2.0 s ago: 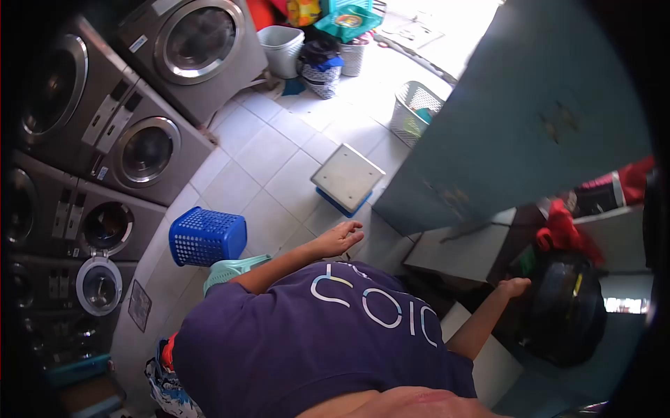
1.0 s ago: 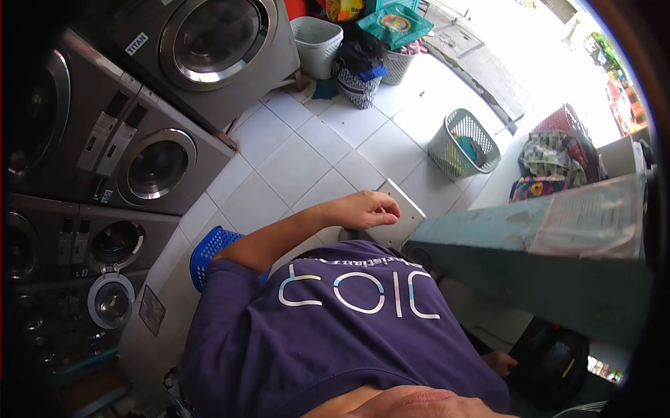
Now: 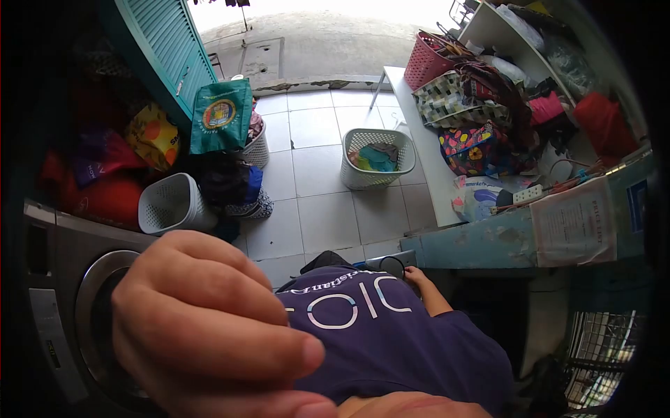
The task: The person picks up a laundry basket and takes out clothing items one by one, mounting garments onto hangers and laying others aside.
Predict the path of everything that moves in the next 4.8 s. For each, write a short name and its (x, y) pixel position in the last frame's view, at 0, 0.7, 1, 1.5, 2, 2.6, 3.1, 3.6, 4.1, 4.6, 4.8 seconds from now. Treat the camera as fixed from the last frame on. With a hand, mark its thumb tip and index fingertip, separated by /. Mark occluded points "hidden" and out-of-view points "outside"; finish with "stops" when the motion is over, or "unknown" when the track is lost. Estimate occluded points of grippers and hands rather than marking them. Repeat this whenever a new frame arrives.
pale gray laundry basket: (377, 158) (377, 158) (377, 158) (378, 152) (376, 168) (341, 119) (305, 59) (376, 32) (404, 31) (413, 21) (414, 19)
left hand: (285, 404)/outside outside outside (370, 111)/(359, 122) (346, 144)/(344, 147) (318, 98)/(313, 100) (273, 31)/(273, 34) (342, 14)/(342, 15) (386, 20)/(382, 20) (405, 20)/(400, 20) (407, 20)/(402, 20)
right hand: (399, 271)/(401, 269) (388, 158)/(389, 155) (379, 140)/(381, 140) (357, 157)/(365, 174) (361, 169)/(377, 180) (369, 143)/(379, 147) (347, 75)/(347, 79) (411, 57)/(411, 56) (423, 63)/(424, 63) (427, 62)/(428, 64) (430, 63)/(431, 65)

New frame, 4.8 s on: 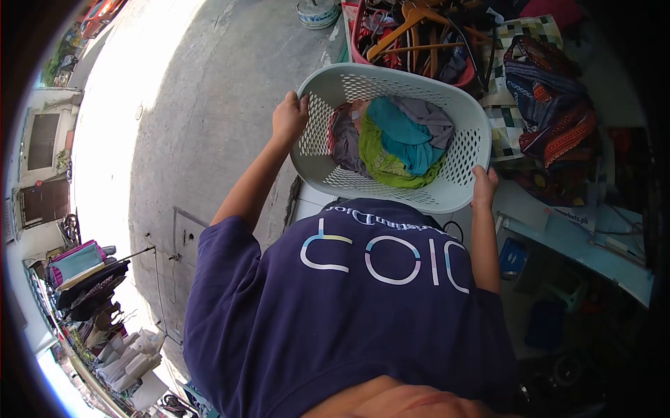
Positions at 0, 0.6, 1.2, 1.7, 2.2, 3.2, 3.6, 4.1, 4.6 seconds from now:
lime green T-shirt: (386, 165) (386, 165) (399, 123) (455, 84) (472, 97) (432, 147) (410, 158) (418, 158) (443, 139)
black hanger: (471, 50) (471, 50) (471, 50) (471, 50) (471, 50) (471, 50) (461, 44) (452, 37) (388, 106)
light pink garment: (358, 111) (360, 113) (370, 80) (365, 154) stops
left hand: (306, 95)/(296, 103) (373, 142)/(373, 135) (411, 116)/(417, 112) (404, 13)/outside (489, 170)/(461, 25) (485, 153)/(491, 135) (477, 60)/(460, 56) (465, 55)/(455, 38) (374, 126)/(375, 98)
right hand: (476, 168)/(474, 161) (454, 171)/(454, 160) (441, 156)/(435, 132) (566, 85)/(559, 64) (618, 105)/(591, 72) (499, 158)/(506, 137) (472, 191)/(479, 186) (492, 162)/(491, 160) (518, 107)/(514, 99)

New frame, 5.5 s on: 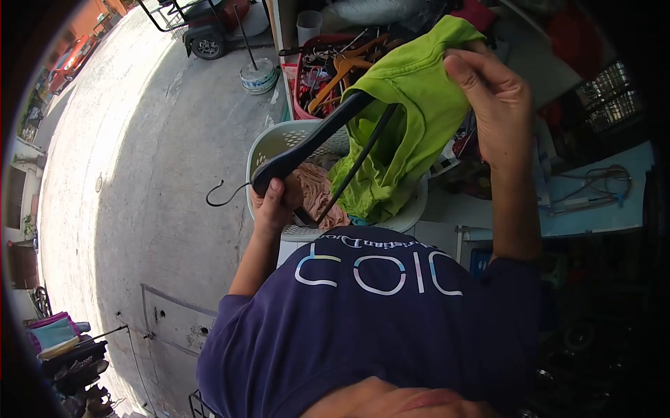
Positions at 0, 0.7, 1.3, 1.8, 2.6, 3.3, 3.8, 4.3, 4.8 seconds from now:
lime green T-shirt: (408, 120) (408, 135) (422, 162) (446, 173) (427, 162) (391, 105) (386, 90) (476, 115) (476, 135)
black hanger: (298, 162) (305, 146) (335, 79) (421, 48) (483, 74) hidden hidden hidden hidden
left hand: (281, 181)/(297, 177) (291, 160)/(317, 145) (312, 85)/(278, 64) (351, 175)/(354, 163) (352, 90)/(376, 62) unknown
right hand: (446, 63)/(445, 55) (467, 90)/(482, 51) (446, 113)/(463, 98) (524, 134)/(523, 135) (541, 160)/(539, 149) (539, 116)/(530, 107) (595, 140)/(589, 128) unknown

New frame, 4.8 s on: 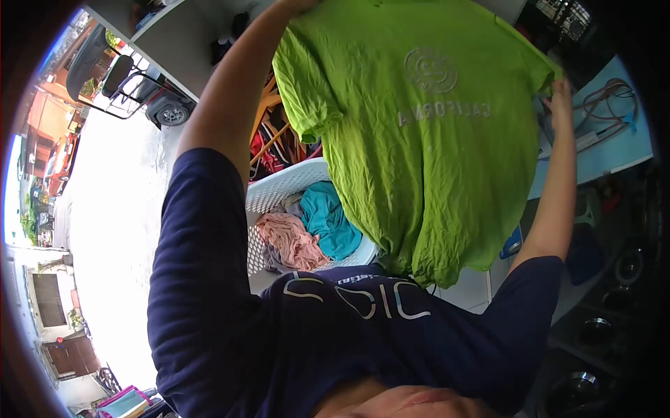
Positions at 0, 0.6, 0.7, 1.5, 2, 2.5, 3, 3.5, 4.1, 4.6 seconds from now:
lime green T-shirt: (419, 125) (414, 121) (416, 123) (427, 171) (413, 169) (425, 156) (379, 125) stops
light pink garment: (291, 239) (291, 239) (291, 239) (291, 239) (291, 239) (287, 238) (273, 252) (241, 242) (260, 216) (283, 228)
left hand: outside (373, 164)/(364, 167) (370, 176)/(368, 174) (397, 190)/(401, 213) (362, 219)/(364, 224) (306, 247)/(298, 245) (264, 249)/(269, 254) (226, 242)/(212, 221) (186, 228)/(195, 222) (252, 216)/(254, 208)
right hand: (558, 77)/(558, 74) (477, 159)/(479, 155) (469, 167)/(471, 165) (534, 237)/(502, 213) (537, 198)/(535, 208) (524, 186)/(528, 196) (315, 246)/(310, 218) (246, 187)/(230, 182) (333, 99)/(324, 105) (282, 175)/(279, 172)

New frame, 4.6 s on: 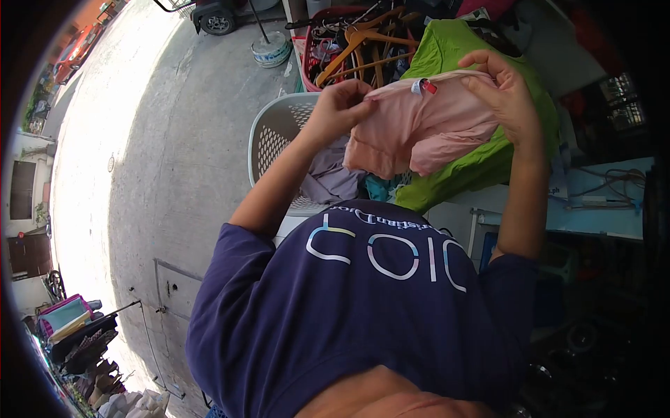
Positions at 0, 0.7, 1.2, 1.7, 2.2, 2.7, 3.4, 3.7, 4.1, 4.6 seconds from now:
light pink garment: (419, 123) (364, 123) (417, 123) (370, 117) (382, 141) (407, 149) (399, 149) (397, 148) (394, 151) (412, 140)
left hand: (375, 102)/(376, 97) (390, 50)/(396, 40) (362, 115)/(366, 107) (310, 72)/(327, 65) (345, 149)/(354, 149) (350, 56)/(350, 55) (326, 60)/(330, 56) (336, 57)/(336, 55) (331, 73)/(328, 71) (334, 64)/(329, 56)
right hand: (464, 77)/(461, 73) (433, 89)/(428, 84) (483, 57)/(483, 54) (462, 101)/(448, 81) (455, 137)/(444, 116) (442, 144)/(433, 131) unknown

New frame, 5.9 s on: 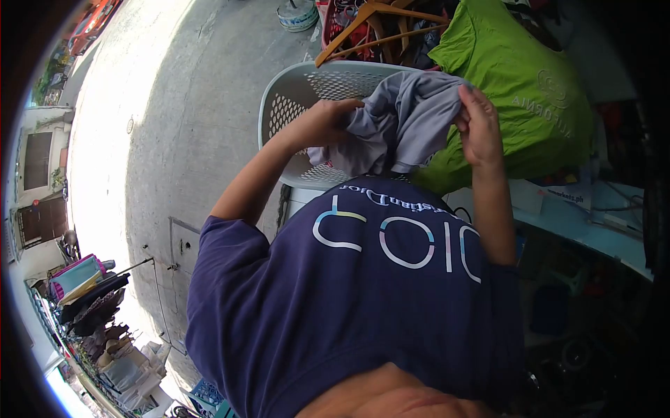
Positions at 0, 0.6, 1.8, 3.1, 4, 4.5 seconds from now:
wooden hanger: (371, 13) (371, 13) (371, 13) (380, 7) (304, 53) (262, 70)
lavender gray garment: (396, 120) (343, 92) (366, 130) (406, 132) (389, 118) (373, 150)
left hand: (343, 137)/(362, 109) (283, 59)/(318, 53) (339, 76)/(374, 77) (347, 31)/(349, 26) (348, 110)/(349, 107) (301, 117)/(294, 116)
right hand: (465, 90)/(455, 91) (410, 131)/(407, 88) (389, 158)/(383, 130) (452, 103)/(438, 100) (448, 95)/(428, 68) (427, 137)/(437, 122)

